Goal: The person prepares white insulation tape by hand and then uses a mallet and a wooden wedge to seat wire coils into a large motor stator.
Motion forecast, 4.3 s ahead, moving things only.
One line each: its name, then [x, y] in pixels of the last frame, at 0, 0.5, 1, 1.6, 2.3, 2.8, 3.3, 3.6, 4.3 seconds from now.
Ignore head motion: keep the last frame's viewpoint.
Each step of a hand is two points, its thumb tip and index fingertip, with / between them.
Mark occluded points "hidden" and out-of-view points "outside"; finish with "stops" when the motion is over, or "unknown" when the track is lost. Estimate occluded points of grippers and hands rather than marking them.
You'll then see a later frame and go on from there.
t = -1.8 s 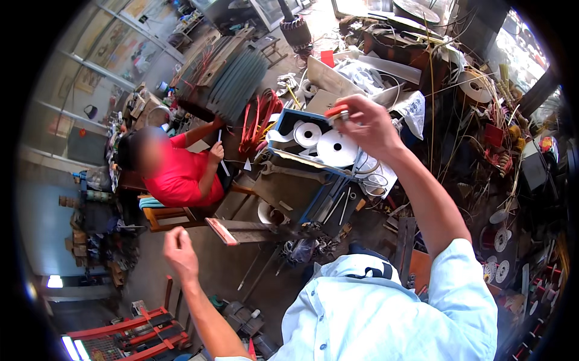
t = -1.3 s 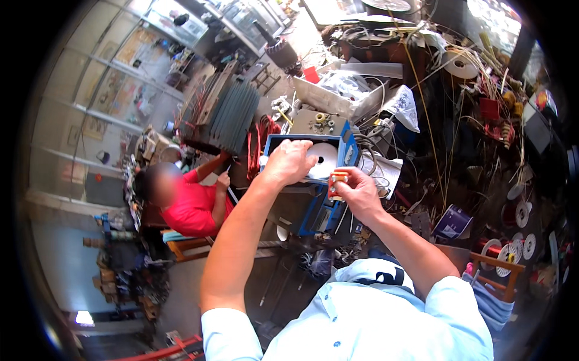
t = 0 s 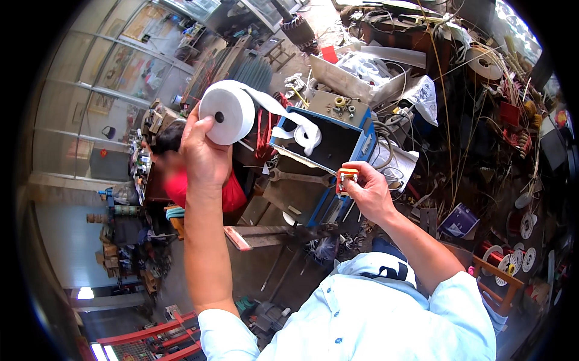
large white tape roll: [226, 113] [238, 160] [226, 172] [247, 194] [266, 189] [218, 141] [301, 133] [300, 133] [277, 159]
small white tape roll: [308, 135] [308, 135] [308, 135] [300, 141] [301, 147] [341, 152] [392, 168] [498, 211] [320, 313]
small red and gold pack: [346, 180] [350, 178] [322, 159] hidden hidden hidden [331, 154] stops
left hand: [210, 119]/[213, 96] [221, 142]/[233, 129] [204, 157]/[216, 140] [255, 197]/[224, 159] [272, 197]/[252, 182] [205, 146]/[177, 133] [301, 137]/[291, 116] [298, 144]/[284, 121] [318, 324]/[319, 303]
right hand: [345, 181]/[343, 169] [348, 181]/[349, 166] [322, 141]/[323, 141] [313, 143]/[302, 134] [310, 168]/[303, 129] [347, 165]/[337, 133] [418, 173]/[388, 157] [508, 230]/[503, 159] [316, 323]/[316, 306]

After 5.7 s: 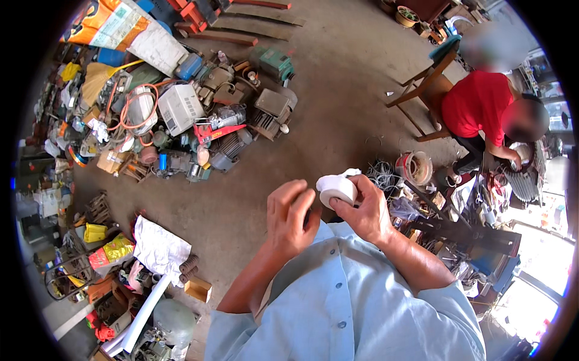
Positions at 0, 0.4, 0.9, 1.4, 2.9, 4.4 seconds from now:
small white tape roll: [337, 191] [286, 121] [319, 17] outside [467, 2] [525, 87]
left hand: [315, 207]/[313, 191] [294, 128]/[281, 111] [322, 22]/[321, 8] outside [463, 1]/[468, 4] [521, 85]/[522, 89]
right hand: [332, 203]/[344, 188] [304, 139]/[301, 130] [351, 30]/[348, 32] outside [498, 47]/[501, 52] [530, 108]/[529, 108]

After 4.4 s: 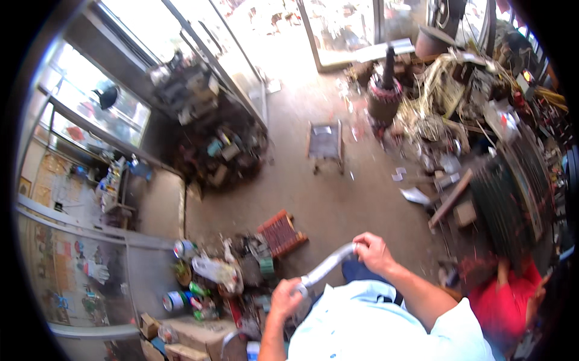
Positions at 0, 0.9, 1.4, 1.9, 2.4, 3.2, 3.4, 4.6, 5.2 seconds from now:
small white tape roll: [299, 290] [311, 121] [353, 112] [367, 96] [353, 87] [352, 105] [350, 108] [350, 97] [371, 116]
left hand: [300, 293]/[300, 282] [308, 121]/[316, 113] [350, 112]/[354, 111] [366, 94]/[371, 95] [354, 85]/[359, 90] [351, 104]/[355, 110] [347, 109]/[350, 114] [349, 98]/[357, 98] [357, 104]/[365, 105]
right hand: [358, 247]/[354, 244] [367, 133]/[367, 134] [397, 105]/[397, 107] [416, 116]/[415, 118] [375, 133]/[376, 134] [380, 154]/[379, 153] [372, 158]/[372, 158] [381, 144]/[382, 142] [356, 241]/[360, 248]

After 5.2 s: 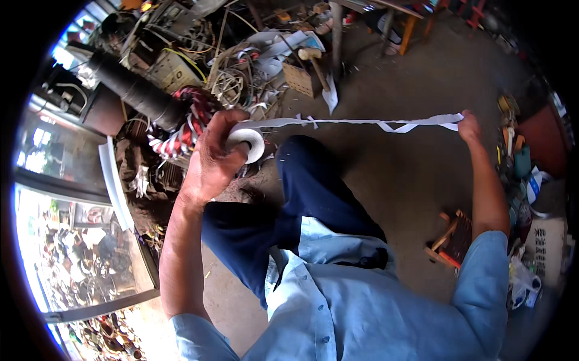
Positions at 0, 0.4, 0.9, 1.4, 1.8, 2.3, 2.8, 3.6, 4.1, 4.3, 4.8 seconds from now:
small white tape roll: [246, 144] [334, 171] [209, 156] [287, 161] [243, 166] [234, 162] [298, 174] [253, 166] [246, 165] [314, 177] [327, 188]
left hand: [240, 147]/[245, 118] [326, 172]/[340, 152] [215, 154]/[218, 136] [282, 162]/[301, 143] [247, 165]/[256, 146] [238, 161]/[246, 142] [291, 173]/[312, 156] [263, 167]/[274, 149] [255, 165]/[271, 147] [300, 173]/[320, 160] [311, 187]/[324, 173]
right hand: [463, 123]/[465, 115] [349, 167]/[342, 166] [460, 174]/[459, 170] [366, 150]/[360, 157] [423, 155]/[425, 140] [434, 152]/[432, 150] [371, 158]/[366, 157] [421, 152]/[419, 141] [422, 148]/[422, 135] [357, 176]/[350, 153] [347, 187]/[340, 175]

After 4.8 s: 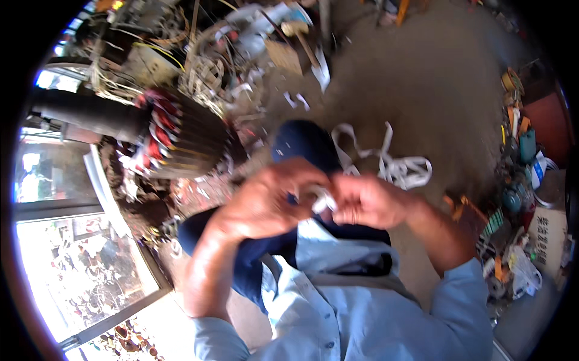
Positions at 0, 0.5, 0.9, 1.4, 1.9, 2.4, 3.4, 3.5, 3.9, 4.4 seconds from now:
small white tape roll: [318, 199] [320, 196] [298, 189] [235, 176] [315, 188] [301, 168] [308, 172] [304, 173] [308, 176] [315, 217]
left hand: [298, 203]/[313, 184] [308, 205]/[321, 185] [292, 192]/[302, 179] [237, 178]/[247, 165] [309, 188]/[323, 176] [300, 167]/[312, 155] [306, 172]/[318, 156] [300, 172]/[312, 156] [295, 171]/[314, 162] [328, 222]/[324, 233]
right hand: [342, 196]/[333, 180] [343, 193]/[334, 178] [361, 174]/[357, 146] [450, 127]/[450, 127] [386, 155]/[384, 125] [419, 137]/[417, 126] [340, 171]/[338, 164] [353, 154]/[354, 157] [406, 116]/[403, 117] [424, 109]/[422, 110]

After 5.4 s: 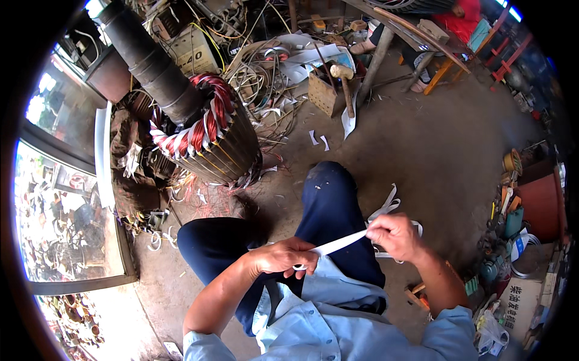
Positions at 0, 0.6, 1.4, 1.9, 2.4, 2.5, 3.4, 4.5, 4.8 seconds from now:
small white tape roll: [301, 264] [289, 252] [296, 270] [283, 278] [275, 278] [269, 283] [283, 280] [272, 271] [264, 279]
left hand: [318, 259]/[313, 270] [298, 244]/[299, 260] [306, 262]/[305, 273] [286, 269]/[288, 283] [262, 276]/[266, 287] [257, 276]/[262, 287] [289, 270]/[289, 286] [280, 263]/[286, 274] [272, 269]/[273, 284]
right hand: [369, 232]/[372, 232] [421, 182]/[422, 184] [433, 189]/[436, 179] [322, 250]/[322, 246] [360, 186]/[356, 187] [367, 181]/[362, 182] [308, 270]/[289, 256] [287, 288]/[270, 241] [285, 276]/[271, 263]

